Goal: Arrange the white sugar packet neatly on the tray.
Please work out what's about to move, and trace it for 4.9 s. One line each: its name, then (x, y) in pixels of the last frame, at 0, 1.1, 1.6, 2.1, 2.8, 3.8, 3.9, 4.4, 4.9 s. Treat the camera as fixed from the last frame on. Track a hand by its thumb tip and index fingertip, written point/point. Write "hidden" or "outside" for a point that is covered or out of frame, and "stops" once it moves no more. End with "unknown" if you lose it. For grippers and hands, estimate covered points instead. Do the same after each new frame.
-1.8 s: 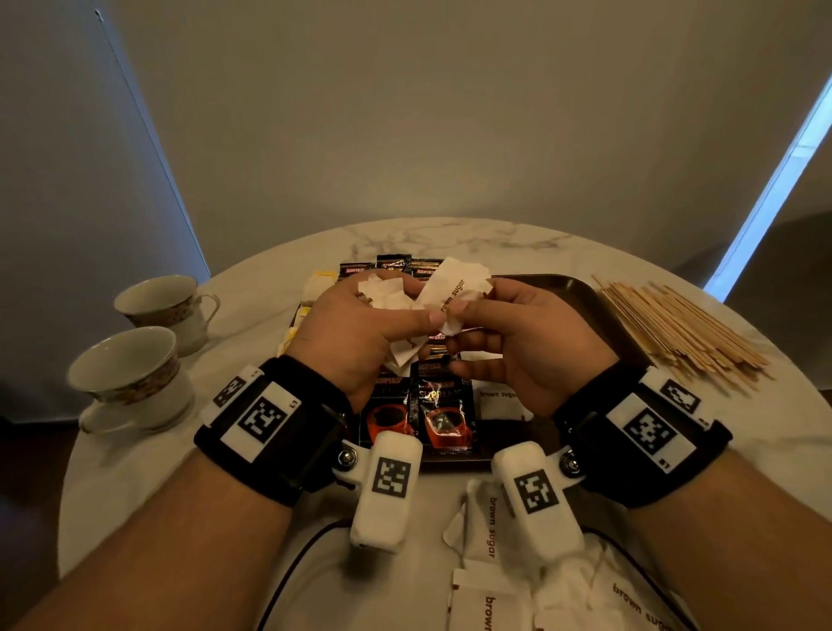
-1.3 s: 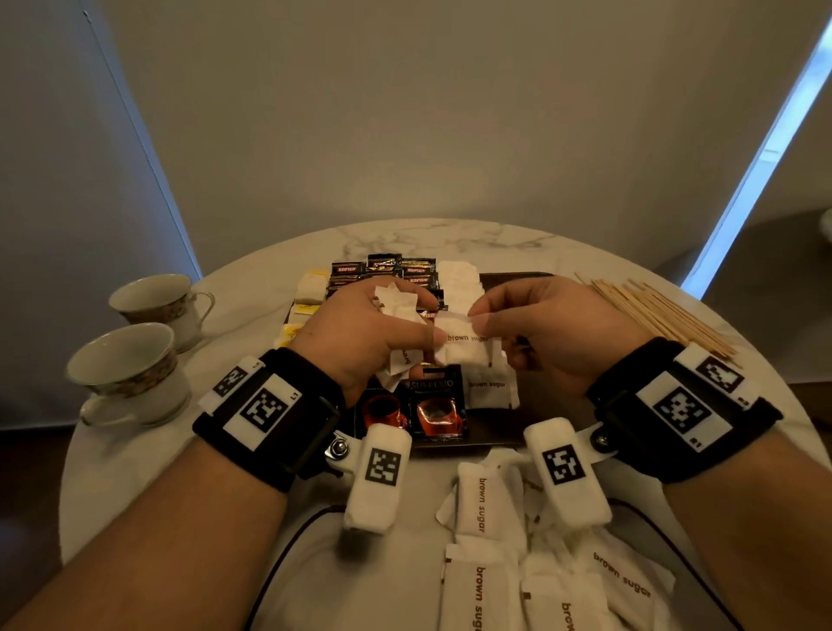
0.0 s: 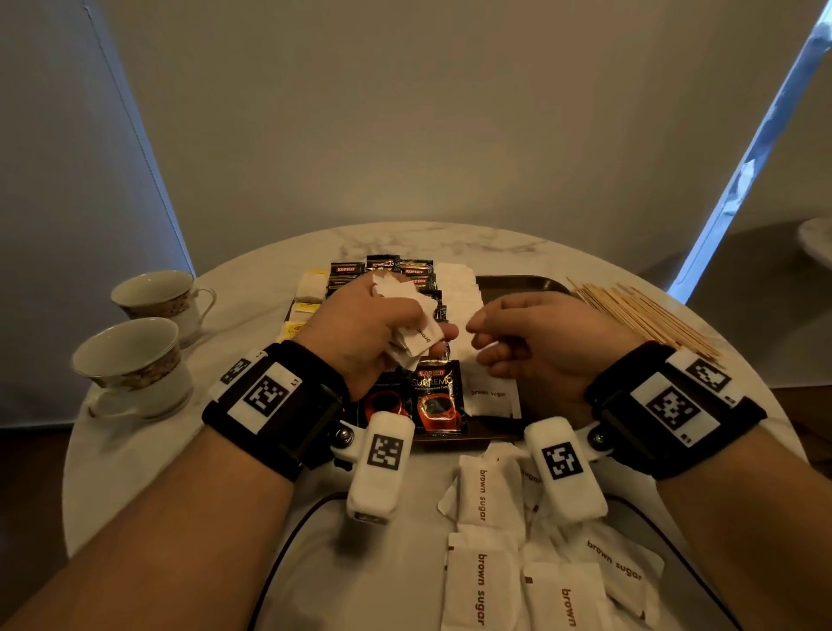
small bunch of white sugar packets: (408, 316) (392, 297) (395, 305) (393, 306) (383, 301) (383, 304) (388, 303) (405, 264) (406, 264)
white sugar packet: hidden (449, 302) (499, 380) (497, 403) (487, 404) stops
left hand: (426, 321)/(421, 292) (440, 321)/(422, 293) (433, 317)/(415, 296) (425, 311)/(413, 291) (414, 299)/(400, 283) (386, 300)/(393, 287) (392, 307)/(403, 293) (436, 265)/(426, 241) (437, 240)/(430, 240)
right hand: (471, 326)/(464, 329) (462, 311)/(481, 306) (492, 362)/(488, 360) (492, 372)/(486, 368) (535, 279)/(507, 295) (515, 257)/(494, 286) (501, 249)/(481, 274) (463, 239)/(461, 247) (463, 251)/(457, 248)

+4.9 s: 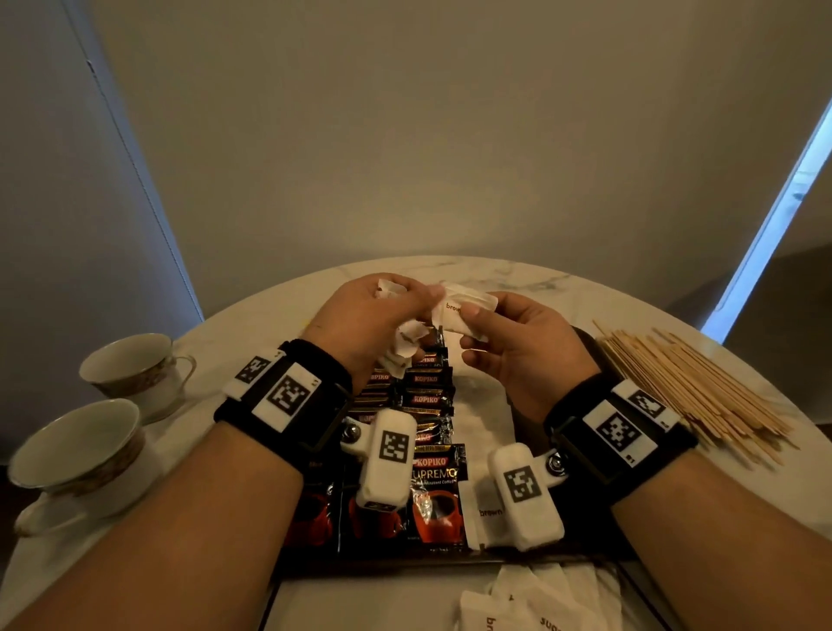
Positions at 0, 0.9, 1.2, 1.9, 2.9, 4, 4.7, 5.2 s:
small bunch of white sugar packets: (402, 328) (354, 334) (361, 343) (365, 301) (364, 333) (367, 331) (372, 333) (371, 324)
white sugar packet: (464, 310) (505, 324) (503, 325) hidden hidden hidden hidden hidden
white sugar packet: hidden hidden hidden (387, 339) (401, 313) (512, 328) (509, 331) hidden
left hand: (437, 301)/(429, 299) (355, 341)/(360, 303) (364, 351)/(369, 311) (377, 309)/(380, 263) (412, 329)/(400, 313) (383, 306)/(382, 307) (375, 335)/(379, 319) (425, 342)/(401, 312)
right hand: (468, 311)/(461, 306) (523, 291)/(522, 301) (519, 324)/(522, 321) (400, 350)/(400, 344) (415, 315)/(422, 320) (538, 337)/(530, 331) (533, 322)/(529, 323) (432, 321)/(434, 321)

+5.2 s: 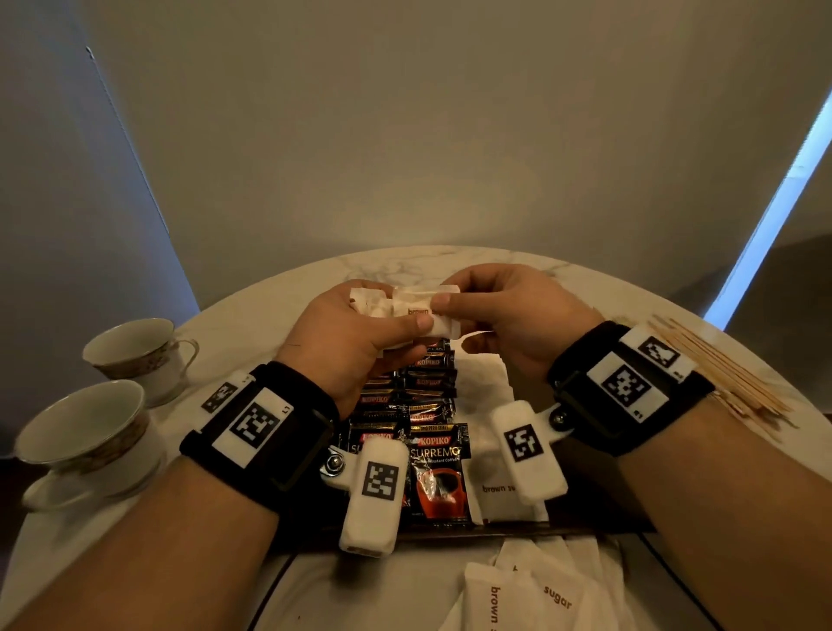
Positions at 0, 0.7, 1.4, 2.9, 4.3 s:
white sugar packet: (426, 308) (423, 298) (515, 320) hidden hidden
white sugar packet: hidden hidden hidden (423, 308) (509, 328)
left hand: (428, 321)/(404, 293) (413, 311)/(393, 290) (372, 320)/(373, 288) (423, 322)/(414, 318) (359, 334)/(364, 296)
right hand: (435, 301)/(436, 302) (426, 314)/(424, 300) (532, 329)/(536, 324) (442, 304)/(441, 304) (515, 310)/(521, 322)

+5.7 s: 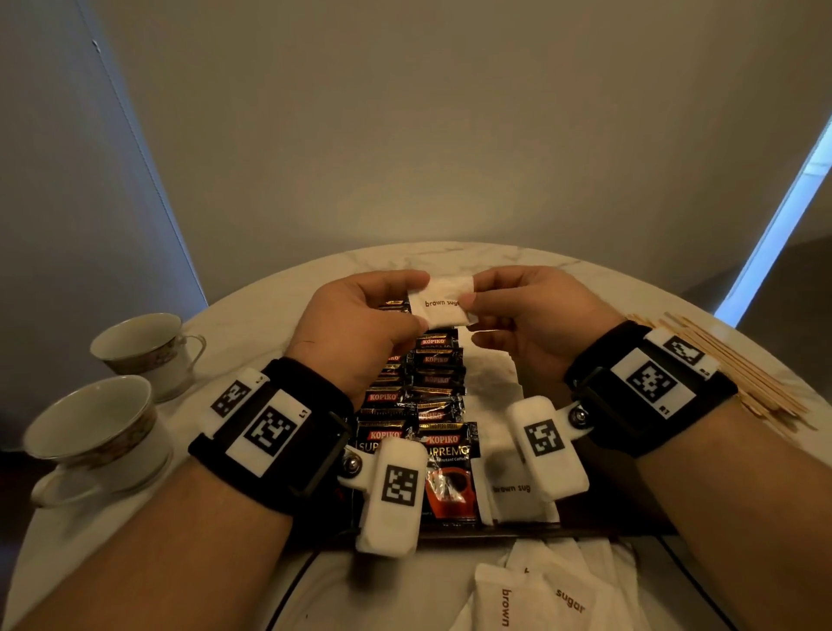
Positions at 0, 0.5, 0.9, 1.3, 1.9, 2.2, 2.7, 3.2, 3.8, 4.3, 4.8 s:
white sugar packet: (443, 302) (528, 330) stops
large bunch of white sugar packets: (546, 591) (546, 591) (546, 591) (546, 591) (546, 591) (546, 591) (546, 591) (508, 582) (458, 513) (425, 392) (428, 331)
left hand: (424, 328)/(431, 279) (402, 322)/(405, 280) (397, 317)/(399, 277) (391, 310)/(392, 277) (319, 267)/(313, 274) (325, 277)/(317, 284) (371, 299)/(348, 272) outside/(471, 596) outside/(439, 609) (362, 474)/(403, 411) (441, 304)/(469, 307)
right hand: (461, 305)/(461, 297) (555, 339)/(547, 334) (553, 330)/(547, 326) (540, 301)/(532, 306) (551, 248)/(541, 265) (550, 251)/(526, 265) (428, 350)/(418, 337) outside/(465, 603) outside/(429, 593) (432, 444)/(413, 399) (426, 332)/(415, 321)

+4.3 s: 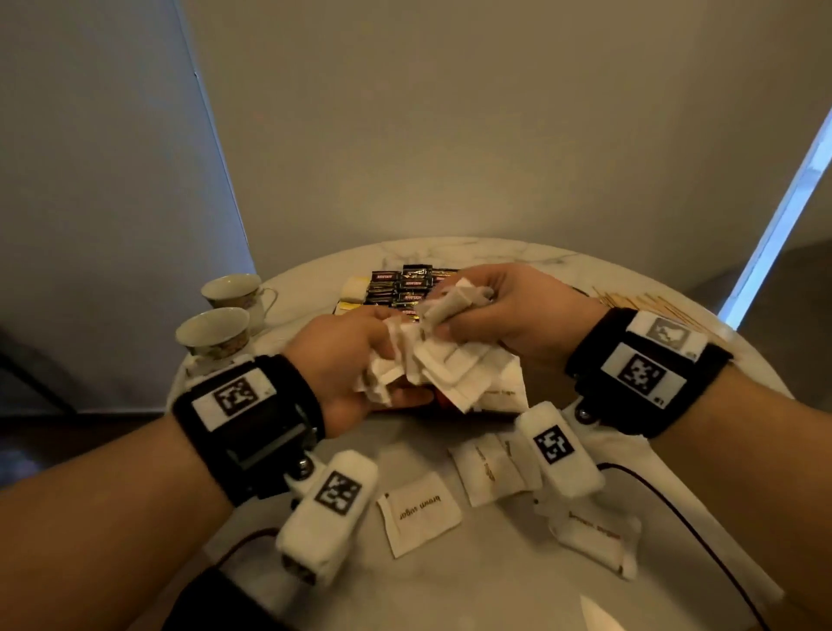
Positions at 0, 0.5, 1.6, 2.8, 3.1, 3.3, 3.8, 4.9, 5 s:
large bunch of white sugar packets: (439, 351) (444, 306) (409, 312) (411, 308) (408, 304) (398, 296) (398, 296) (419, 325) (423, 325)
white sugar packet: hidden hidden (465, 287) (450, 286) (451, 275) (506, 257) (525, 308) hidden hidden
left hand: (393, 357)/(421, 325) (450, 260)/(469, 263) (447, 280)/(431, 268) (436, 278)/(423, 265) (431, 273)/(418, 260) (419, 265)/(407, 257) (414, 260)/(402, 256) (427, 255)/(434, 278) (434, 256)/(447, 280)
right hand: (438, 334)/(427, 307) (438, 279)/(431, 271) (468, 262)/(455, 274) (465, 276)/(462, 275) (467, 273)/(471, 271) (518, 258)/(519, 252) (544, 307)/(539, 306) (436, 297)/(443, 295) (448, 284)/(453, 282)

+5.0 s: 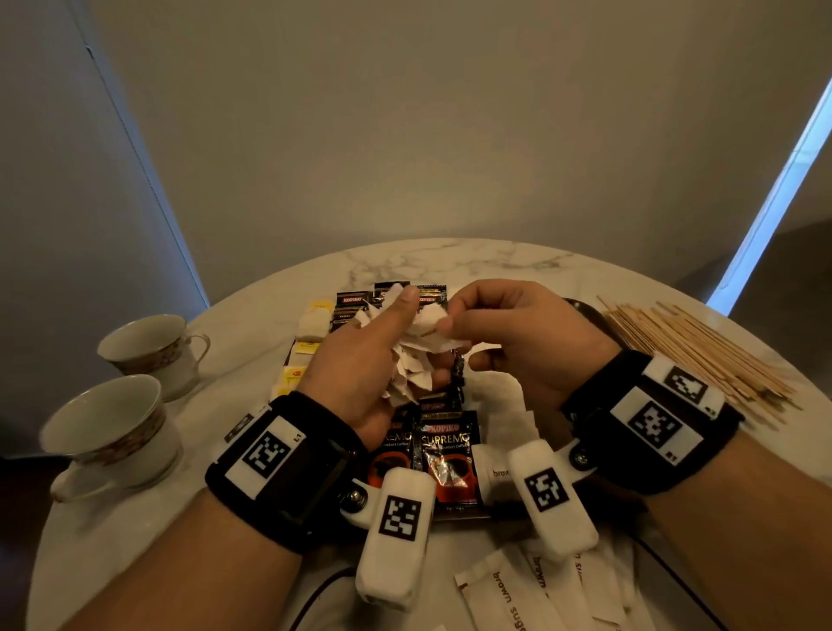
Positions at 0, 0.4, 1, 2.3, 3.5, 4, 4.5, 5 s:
large bunch of white sugar packets: (403, 349) (396, 344) (390, 341) (369, 335) (401, 354) (397, 338) (405, 345) (397, 344)
white sugar packet: (434, 330) (465, 334) (456, 332) (534, 336) hidden hidden hidden hidden
white sugar packet: hidden hidden hidden hidden (444, 328) (445, 318) (468, 308) (454, 318)
left hand: (416, 290)/(434, 318) (451, 325)/(440, 328) (436, 326)/(408, 324) (404, 308)/(384, 306) (425, 337)/(424, 311) (437, 315)/(434, 306) (451, 324)/(445, 320) (442, 325)/(438, 323)
right hand: (439, 330)/(445, 326) (461, 309)/(456, 295) (457, 342)/(444, 328) (558, 343)/(556, 338) (460, 350)/(469, 305) (460, 325)/(448, 300) (463, 325)/(444, 304) (464, 300)/(451, 302)

